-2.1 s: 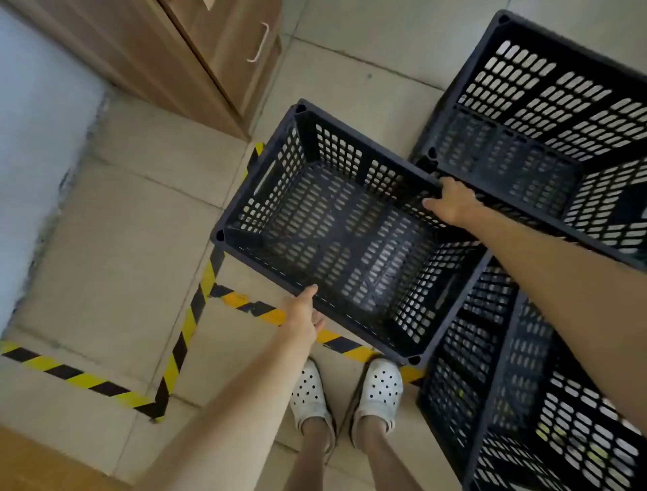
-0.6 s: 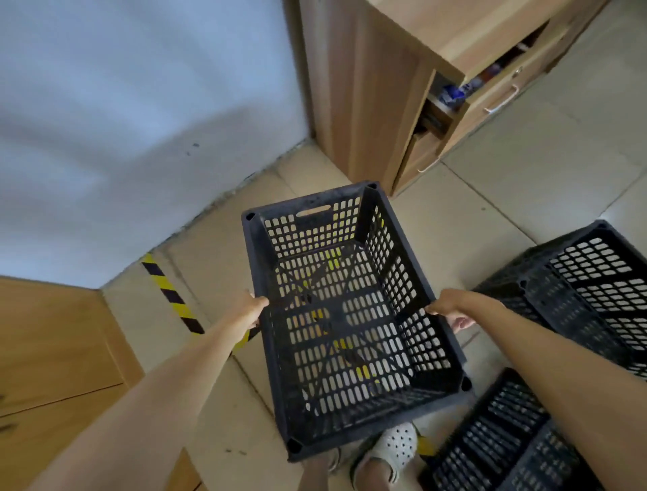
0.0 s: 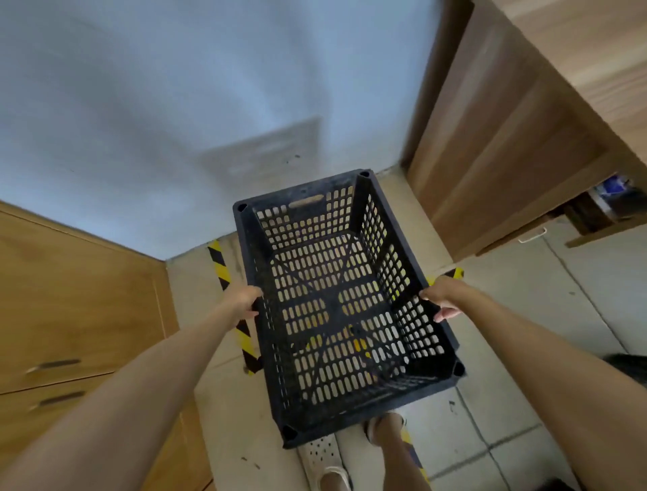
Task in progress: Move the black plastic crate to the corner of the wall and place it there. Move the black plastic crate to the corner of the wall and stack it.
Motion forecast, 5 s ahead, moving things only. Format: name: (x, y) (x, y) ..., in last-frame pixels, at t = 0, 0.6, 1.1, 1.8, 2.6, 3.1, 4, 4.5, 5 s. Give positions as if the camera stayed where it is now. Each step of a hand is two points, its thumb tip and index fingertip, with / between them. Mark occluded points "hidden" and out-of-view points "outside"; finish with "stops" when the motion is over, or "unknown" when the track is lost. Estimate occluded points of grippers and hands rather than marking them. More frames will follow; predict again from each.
black plastic crate: (342, 307) (330, 233) (324, 227) (322, 231) (330, 220) stops
left hand: (261, 295)/(262, 293) (260, 244)/(260, 243) (264, 241)/(259, 237) (275, 245)/(271, 244) (312, 192)/(316, 187) (419, 234)/(433, 209) outside outside outside
right hand: (421, 298)/(430, 299) (395, 222)/(399, 225) (388, 229)/(391, 230) (371, 236)/(381, 236) (368, 187)/(363, 194) (466, 254)/(465, 225) outside outside outside

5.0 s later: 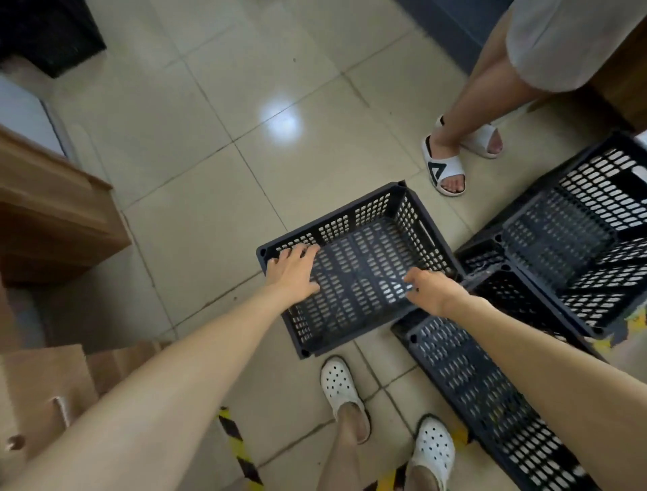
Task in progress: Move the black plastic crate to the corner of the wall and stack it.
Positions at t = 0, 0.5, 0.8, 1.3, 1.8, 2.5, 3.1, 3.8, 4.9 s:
black plastic crate: (359, 268) (365, 274) (365, 275) (365, 287) (317, 264) (309, 292) outside outside outside
left hand: (319, 285)/(316, 245) (306, 257)/(304, 223) (313, 251)/(303, 221) (316, 241)/(304, 233) (256, 200)/(235, 198) (153, 269)/(111, 247) outside unknown
right hand: (408, 293)/(406, 282) (377, 320)/(381, 324) (376, 307)/(378, 317) (391, 310)/(392, 315) (365, 282)/(365, 284) (478, 263)/(494, 281) outside outside outside

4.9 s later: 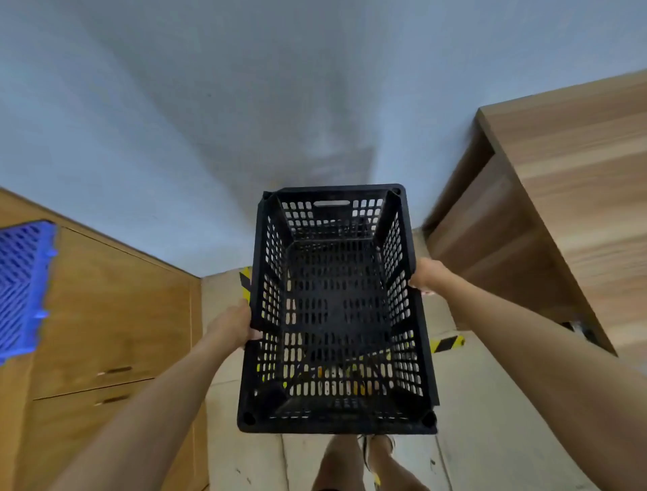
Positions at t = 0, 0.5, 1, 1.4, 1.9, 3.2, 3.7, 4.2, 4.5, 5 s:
black plastic crate: (337, 309) (337, 278) (340, 278) (341, 277) (338, 272) (305, 311) (305, 311) hidden hidden hidden
left hand: (258, 334)/(245, 316) (275, 303)/(258, 288) (284, 301)/(271, 292) (285, 301)/(271, 293) (283, 287)/(274, 275) (384, 238)/(422, 208) outside unknown
right hand: (409, 277)/(415, 286) (400, 246)/(402, 244) (398, 245)/(398, 239) (397, 244)/(399, 238) (390, 229)/(392, 232) (458, 289)/(464, 254) outside unknown

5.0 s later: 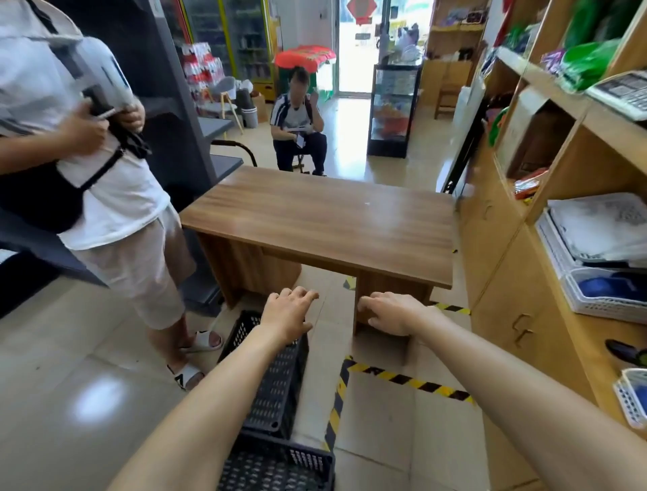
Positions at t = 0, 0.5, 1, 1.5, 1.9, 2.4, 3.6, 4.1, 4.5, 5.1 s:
black plastic crate: (271, 380) (271, 380) (271, 380) (271, 380) (271, 380) (271, 380) (274, 365) (288, 362) (290, 362) (254, 337)
left hand: (314, 321)/(317, 290) (324, 271)/(322, 251) (327, 255)/(318, 241) (273, 278)/(264, 264) (287, 335)/(272, 326) (295, 368)/(279, 364) (282, 376)/(274, 368) (257, 375)/(243, 378) (251, 357)/(241, 361) (204, 325)/(190, 331)
right hand: (369, 317)/(358, 306) (382, 256)/(375, 254) (358, 232)/(351, 234) (302, 248)/(297, 253) (301, 292)/(301, 296) (302, 322)/(300, 326) (307, 353)/(312, 354) (316, 344)/(321, 342) (316, 327)/(316, 326) (283, 290)/(286, 292)

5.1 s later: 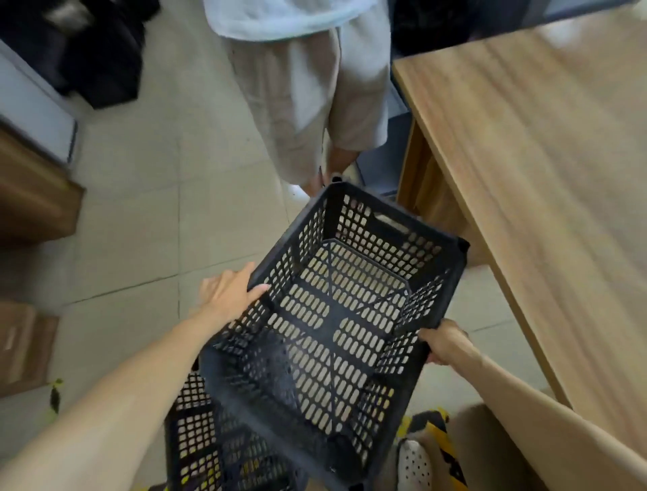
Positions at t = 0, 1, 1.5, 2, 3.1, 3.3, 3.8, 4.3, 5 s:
black plastic crate: (334, 329) hidden hidden hidden hidden hidden outside outside outside
left hand: (267, 281)/(254, 267) outside unknown
right hand: (422, 331)/(424, 336) (65, 486)/outside outside outside outside outside outside outside outside

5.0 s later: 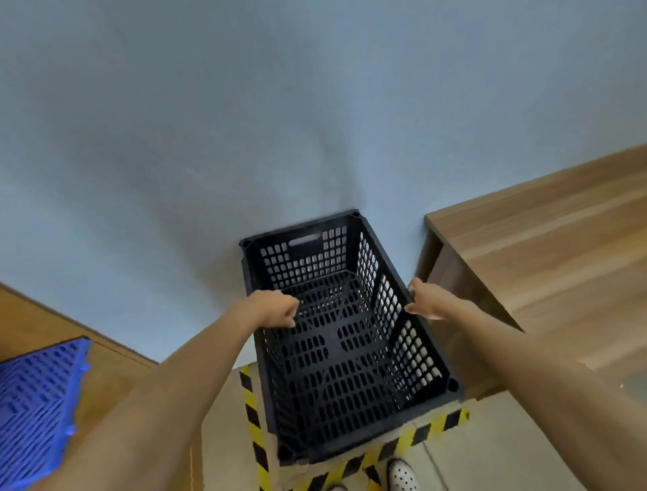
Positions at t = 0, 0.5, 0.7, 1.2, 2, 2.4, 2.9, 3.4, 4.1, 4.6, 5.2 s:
left hand: (294, 323)/(285, 319) (471, 372)/(492, 342) outside/(635, 479) outside unknown
right hand: (405, 308)/(412, 290) (581, 486)/(586, 473) outside unknown

